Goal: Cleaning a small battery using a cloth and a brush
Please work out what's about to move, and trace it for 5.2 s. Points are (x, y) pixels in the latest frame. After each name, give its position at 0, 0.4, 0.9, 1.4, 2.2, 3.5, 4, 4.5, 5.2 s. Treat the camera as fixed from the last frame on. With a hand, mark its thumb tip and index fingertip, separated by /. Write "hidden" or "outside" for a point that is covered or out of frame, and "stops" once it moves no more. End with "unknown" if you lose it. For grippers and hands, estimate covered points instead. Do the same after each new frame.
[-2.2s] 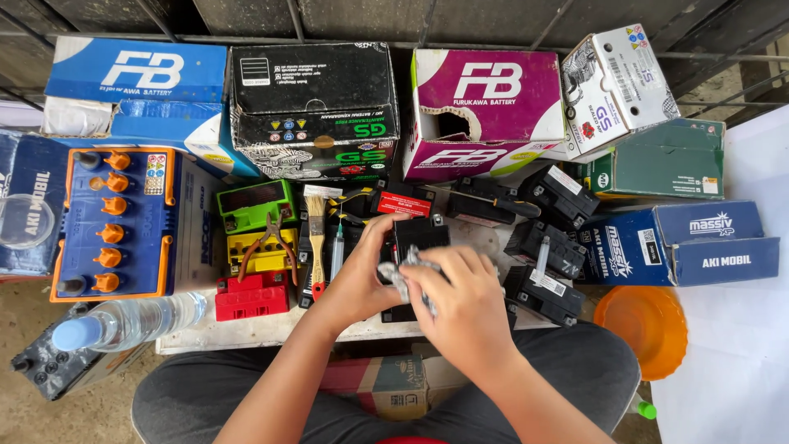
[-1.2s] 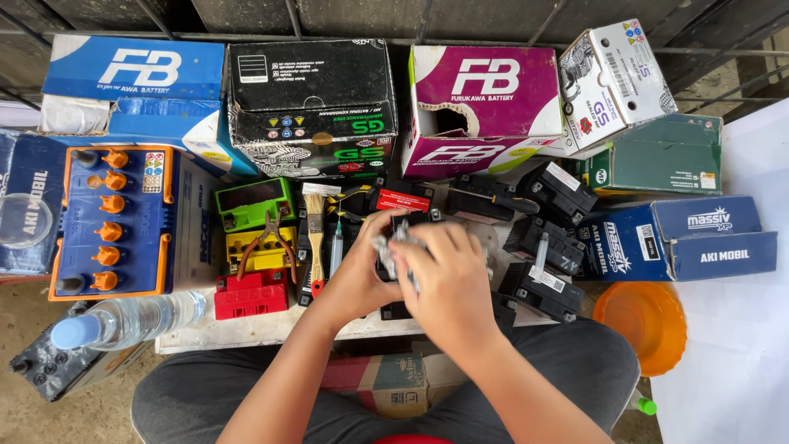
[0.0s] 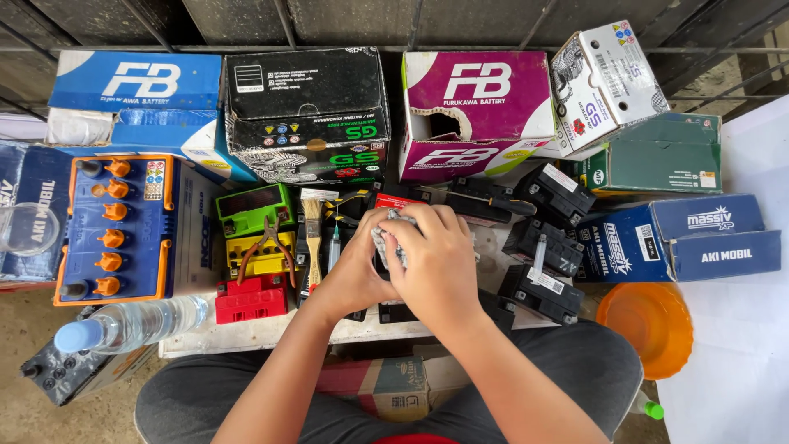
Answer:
gray checkered cloth: (392, 237) (391, 278) (400, 288) (422, 247) (433, 252) (414, 274) (418, 261) (429, 268) (428, 260)
left hand: (419, 287)/(403, 215) (416, 288)/(403, 214) (403, 278)/(405, 215) (418, 295)/(406, 213) (418, 294)/(406, 214) (413, 294)/(405, 215) (413, 291)/(404, 216) (409, 292)/(402, 217) (417, 296)/(404, 216)
right hand: (390, 234)/(385, 227) (394, 271)/(386, 265) (403, 282)/(398, 274) (424, 237)/(421, 230) (431, 243)/(429, 238) (414, 263)/(408, 255) (423, 239)/(420, 231) (431, 240)/(425, 234) (427, 229)/(426, 215)

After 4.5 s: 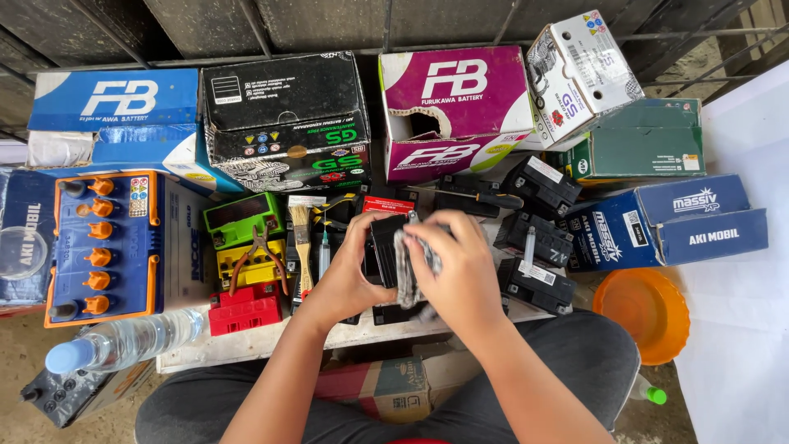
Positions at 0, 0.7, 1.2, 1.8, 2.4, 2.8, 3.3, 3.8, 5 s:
small black GS battery: (393, 252) (391, 252) (398, 251) (399, 249) (398, 249) (368, 254) (362, 295) (360, 286) (363, 284)
gray checkered cloth: (414, 265) (413, 257) (431, 286) (421, 295) (427, 264) (401, 299) (392, 271) (396, 320) (395, 317)
left hand: (399, 291)/(386, 217) (406, 294)/(388, 215) (404, 294)/(388, 217) (406, 287)/(388, 216) (410, 285)/(386, 215) (365, 266)/(367, 232) (344, 267)/(383, 261) (324, 274)/(379, 248) (325, 269)/(384, 247)
right hand: (414, 238)/(408, 232) (410, 227)/(408, 213) (423, 275)/(419, 264) (413, 287)/(411, 272) (429, 224)/(432, 213) (398, 293)/(401, 261) (387, 236)/(389, 223) (401, 309)/(395, 288) (391, 312)/(384, 292)

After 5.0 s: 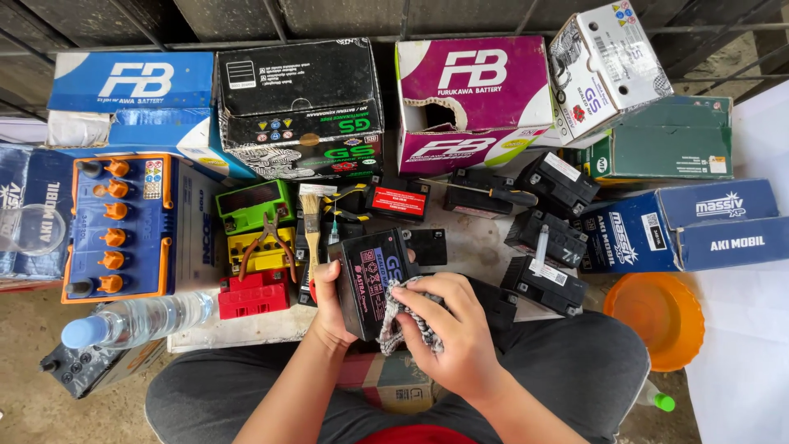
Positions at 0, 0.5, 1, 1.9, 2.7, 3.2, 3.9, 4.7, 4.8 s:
small black GS battery: (375, 281) (369, 285) (370, 280) (371, 257) (371, 284) (371, 290) (384, 282) (360, 243) (363, 242)
gray checkered cloth: (407, 317) (406, 318) (408, 288) (418, 318) (381, 253) (387, 267) (449, 196) (453, 264) (488, 245)
left hand: (337, 265)/(397, 244) (329, 272)/(384, 245) (343, 264)/(381, 256) (333, 244)/(374, 224) (347, 249)/(391, 237) (365, 253)/(398, 252) (348, 259)/(393, 252) (328, 231)/(362, 216) (332, 235)/(358, 220)
right hand: (402, 312)/(397, 291) (401, 311)/(394, 293) (403, 264)/(396, 245) (423, 310)/(419, 296) (384, 271)/(391, 228) (390, 298)/(395, 271) (464, 197)/(480, 172) (460, 285)/(463, 253) (506, 255)/(516, 230)

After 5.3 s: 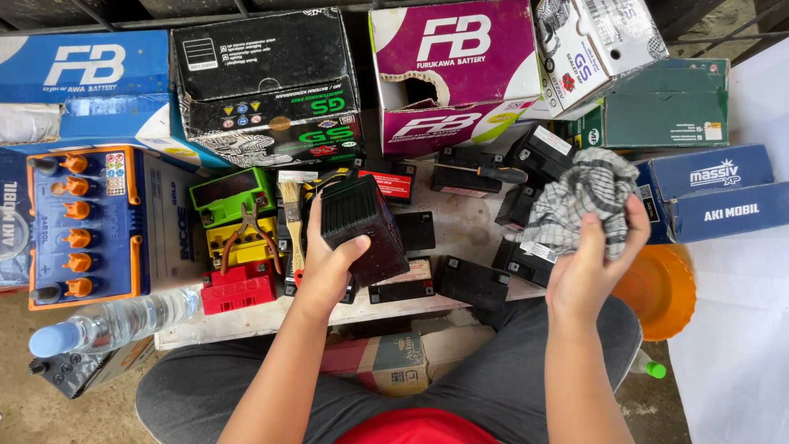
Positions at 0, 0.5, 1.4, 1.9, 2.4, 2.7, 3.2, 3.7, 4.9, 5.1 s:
small black GS battery: (364, 228) (375, 220) (385, 226) (388, 225) (402, 228) stops
gray checkered cloth: (582, 203) (455, 220) (442, 229) stops
wooden paintbrush with red tip: (295, 232) (295, 232) (295, 232) (295, 232) (295, 232) (257, 243) (262, 245) (333, 272) (459, 262) (366, 276)
left hand: (364, 238)/(334, 188) (400, 253)/(350, 187) (420, 248)/(410, 209) (414, 243)/(422, 217) (348, 274)/(335, 245) (288, 267)/(267, 248) (292, 257)/(267, 230) (386, 307)/(351, 266) (391, 265)/(373, 204) (392, 266)/(372, 205)
right hand: (590, 219)/(629, 203) (461, 236)/(475, 203) (411, 267)/(417, 180) (424, 255)/(413, 187) (428, 259)/(424, 199) (424, 262)/(422, 200) (426, 282)/(479, 209) (409, 302)/(402, 305) (487, 248)/(472, 241) (426, 260)/(407, 253)

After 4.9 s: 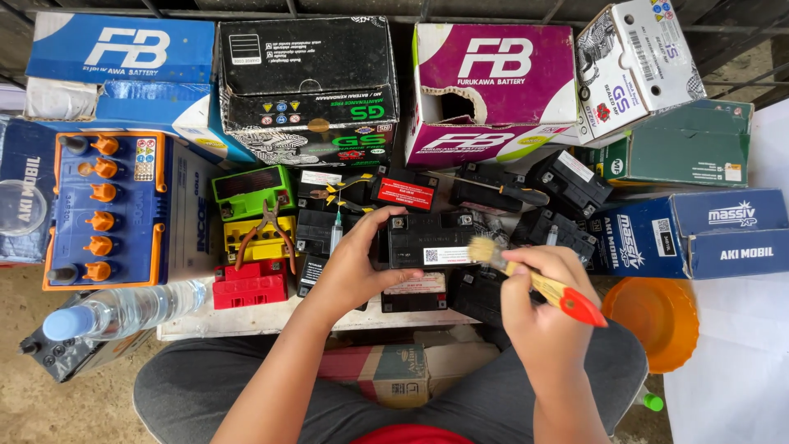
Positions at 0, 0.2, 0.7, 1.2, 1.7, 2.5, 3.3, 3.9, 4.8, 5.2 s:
small black GS battery: (430, 241) (430, 240) (430, 240) (431, 240) (429, 239) (429, 240) (433, 245) (430, 254) (426, 259) (415, 257)
wooden paintbrush with red tip: (538, 281) (487, 289) (535, 284) (461, 278) (510, 259) (492, 239) (500, 234) (485, 275) (474, 297) (465, 299)
left hand: (418, 274)/(405, 212) (419, 275)/(404, 212) (419, 276)/(403, 214) (421, 275)/(403, 213) (416, 276)/(399, 212) (418, 277)/(400, 212) (470, 292)/(379, 228) (443, 294)/(395, 201) (415, 303)/(404, 220) (431, 302)/(402, 237)
right hand: (525, 266)/(509, 258) (467, 273)/(447, 264) (521, 269)/(519, 248) (451, 271)/(443, 253) (499, 253)/(493, 245) (487, 232)/(478, 225) (496, 234)/(491, 208) (468, 268)/(466, 245) (451, 297)/(449, 274) (448, 304)/(446, 274)

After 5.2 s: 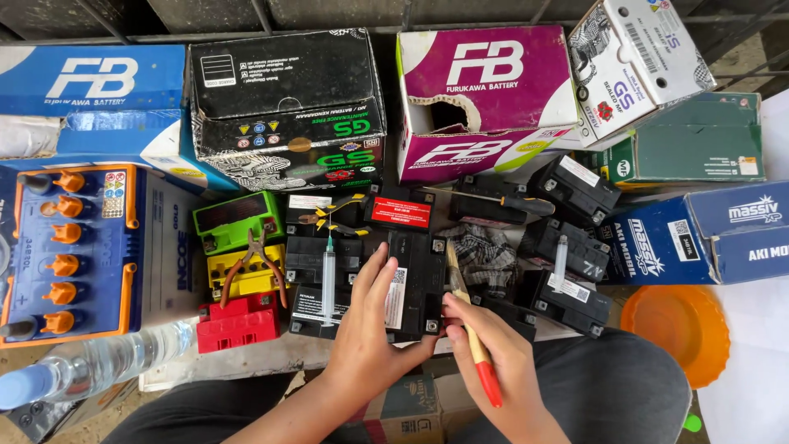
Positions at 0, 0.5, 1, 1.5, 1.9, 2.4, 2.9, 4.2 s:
wooden paintbrush with red tip: (471, 327) (493, 327) (475, 354) (471, 360) (467, 362) (469, 358) (473, 363) (470, 314)
left hand: (433, 331)/(394, 260) (391, 332)/(383, 236) (384, 333)/(380, 250) (383, 332)/(380, 257) (403, 330)/(379, 254) (400, 328)/(373, 250) (386, 350)/(355, 244) (400, 324)/(370, 257)
right hand: (453, 333)/(447, 298) (506, 336)/(472, 312) (462, 359)/(442, 339) (457, 356)/(443, 341) (453, 355)/(438, 339) (458, 347)/(444, 335) (466, 351)/(451, 336) (459, 306)/(442, 296)

